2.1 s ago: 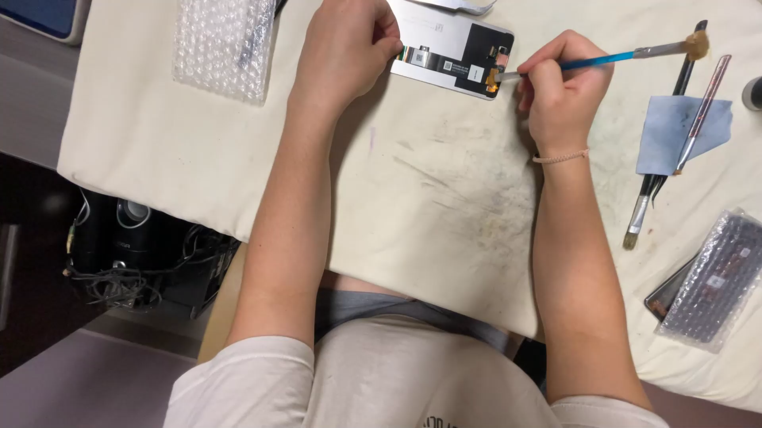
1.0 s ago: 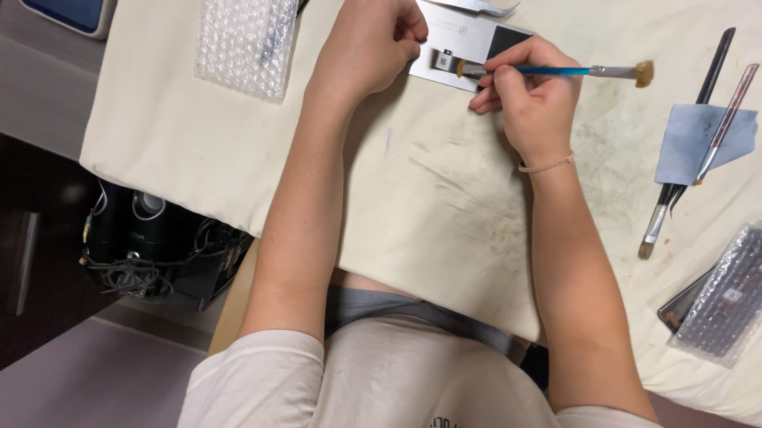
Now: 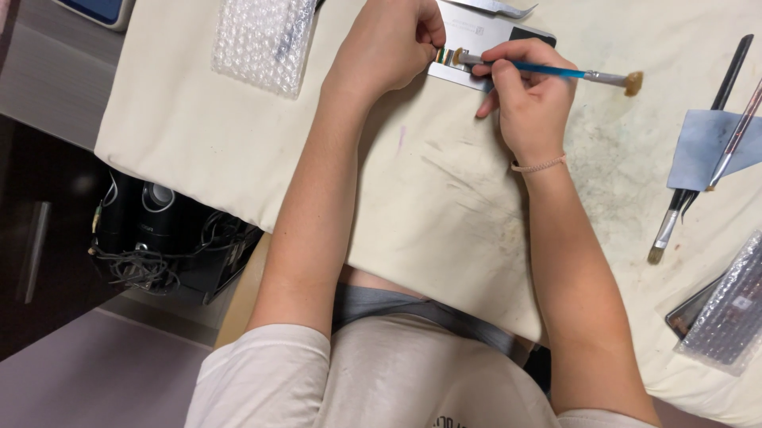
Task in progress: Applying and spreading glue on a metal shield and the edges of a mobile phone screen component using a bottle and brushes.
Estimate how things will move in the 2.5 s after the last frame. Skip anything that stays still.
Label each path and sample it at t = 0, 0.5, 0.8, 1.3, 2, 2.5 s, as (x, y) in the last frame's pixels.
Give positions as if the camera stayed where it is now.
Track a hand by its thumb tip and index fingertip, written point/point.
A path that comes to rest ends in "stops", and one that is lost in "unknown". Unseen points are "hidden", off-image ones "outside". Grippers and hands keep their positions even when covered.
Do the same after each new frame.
phone screen with silver backing and flex cable: (482, 52) (486, 53) (483, 54) (487, 53) (490, 61) (500, 59)
blue double-ended brush: (548, 70) (630, 66) (639, 63) (668, 86) (654, 175) (654, 175)
left hand: (416, 50)/(436, 49) (414, 49)/(436, 50) (408, 43)/(436, 52) (432, 55)/(445, 54) (623, 161)/(672, 82) (480, 69)/(483, 28)
right hand: (502, 64)/(487, 61) (571, 69)/(558, 74) (584, 56)/(576, 54) (631, 95)/(653, 146) outside outside

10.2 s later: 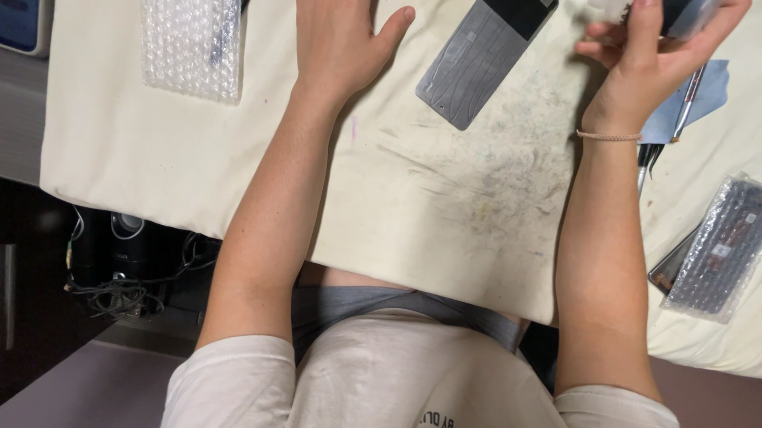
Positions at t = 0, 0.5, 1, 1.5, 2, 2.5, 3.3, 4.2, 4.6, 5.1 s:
blue double-ended brush: hidden (611, 118) (611, 118) (611, 118) (609, 121) outside outside outside outside outside
glue bottle with dark contents: (667, 14) outside outside outside stops
right hand: outside outside outside outside (609, 69)/(622, 74) outside outside outside outside outside

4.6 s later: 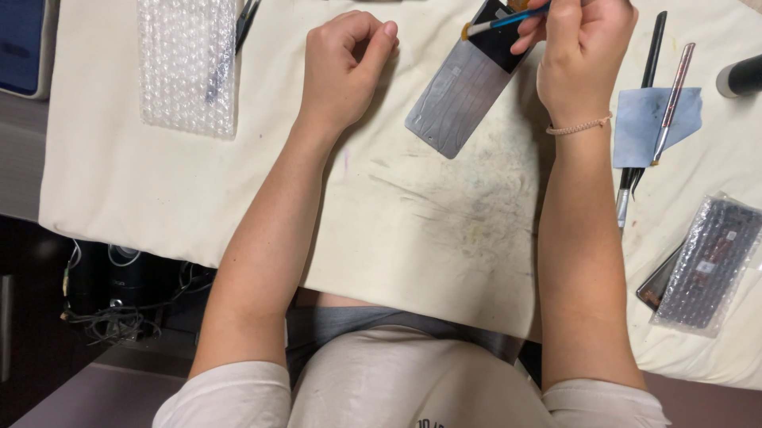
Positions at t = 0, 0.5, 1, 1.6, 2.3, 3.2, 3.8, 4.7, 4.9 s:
blue double-ended brush: (538, 12) (549, 18) (566, 15) (576, 20) (574, 37) (505, 108) (481, 110) (546, 42) (504, 84)
left hand: (390, 26)/(385, 60) (392, 24)/(386, 62) (392, 25)/(386, 61) (392, 25)/(388, 60) (392, 25)/(388, 61) (390, 26)/(369, 68) (392, 24)/(365, 66) (391, 25)/(376, 64) (391, 25)/(374, 64)
right hand: outside/(538, 22) outside/(566, 20) outside/(575, 26) outside/(603, 16) outside/(581, 35) (510, 94)/(493, 114) (479, 97)/(467, 116) (557, 32)/(531, 41) (512, 58)/(492, 78)

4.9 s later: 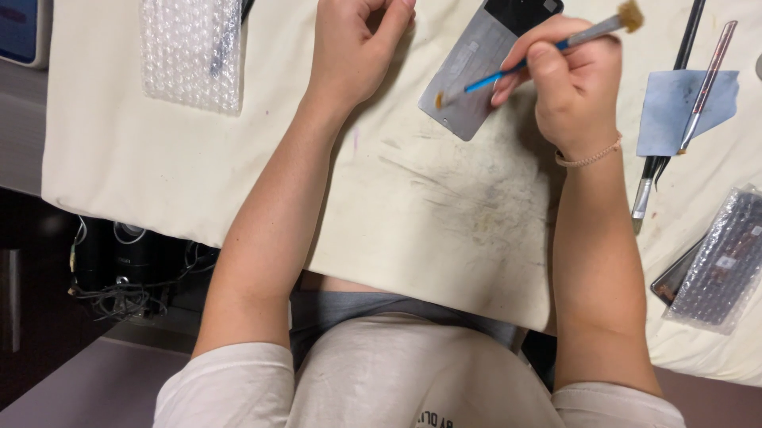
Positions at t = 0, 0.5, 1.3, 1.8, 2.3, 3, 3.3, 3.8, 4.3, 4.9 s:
phone screen with silver backing and flex cable: (488, 59) (488, 59) (488, 59) (488, 59) (488, 59) (488, 59) (488, 59) (503, 59) (499, 45) (497, 45)
blue double-ended brush: (526, 63) (556, 32) (586, 18) (565, 63) (537, 71) (563, 27) (552, 53) (621, 164) stops
small light blue cloth: (686, 109) (686, 109) (686, 109) (686, 109) (686, 109) (686, 109) (686, 109) (686, 109) (723, 104) (734, 111)
left hand: outside/(388, 39) outside/(372, 37) outside/(373, 33) (404, 2)/(373, 31) (407, 3)/(376, 31) (404, 6)/(372, 33) (406, 2)/(374, 32) (504, 134)/(440, 61) (460, 126)/(431, 44) (455, 125)/(420, 52)
right hand: (538, 33)/(514, 56) (573, 10)/(540, 32) outside/(562, 26) (572, 52)/(546, 72) (543, 42)/(523, 70) (584, 1)/(543, 27) (573, 24)/(544, 45) (624, 105)/(639, 153) (704, 131)/(709, 137) (650, 131)/(650, 130)

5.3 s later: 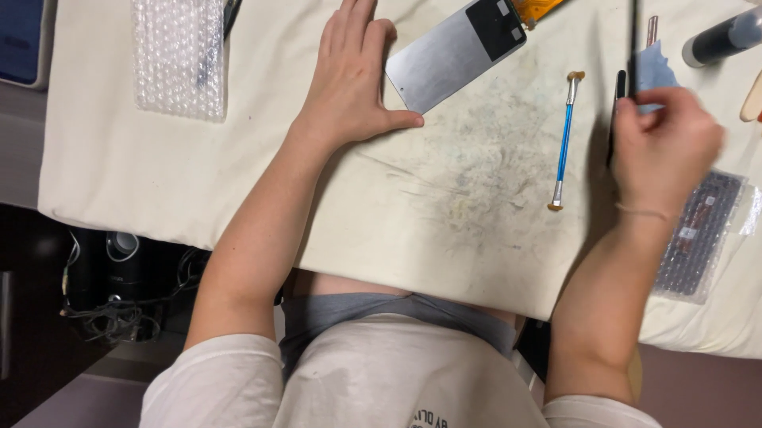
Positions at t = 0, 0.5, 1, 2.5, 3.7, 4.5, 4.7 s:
long black flat brush: (632, 77) (485, 136) (478, 136) (494, 124) (492, 159) (496, 167) (516, 154)
left hand: (429, 126)/(388, 48) (428, 122)/(399, 11) (429, 122)/(400, 11) (428, 115)/(383, 54) (426, 113)/(383, 61) (420, 112)/(382, 61) (419, 113)/(382, 62)
right hand: (631, 110)/(640, 107) (499, 142)/(494, 130) (488, 152)/(478, 145) (499, 140)/(494, 131) (498, 163)/(489, 162) (504, 171)/(493, 171) (524, 162)/(513, 163)

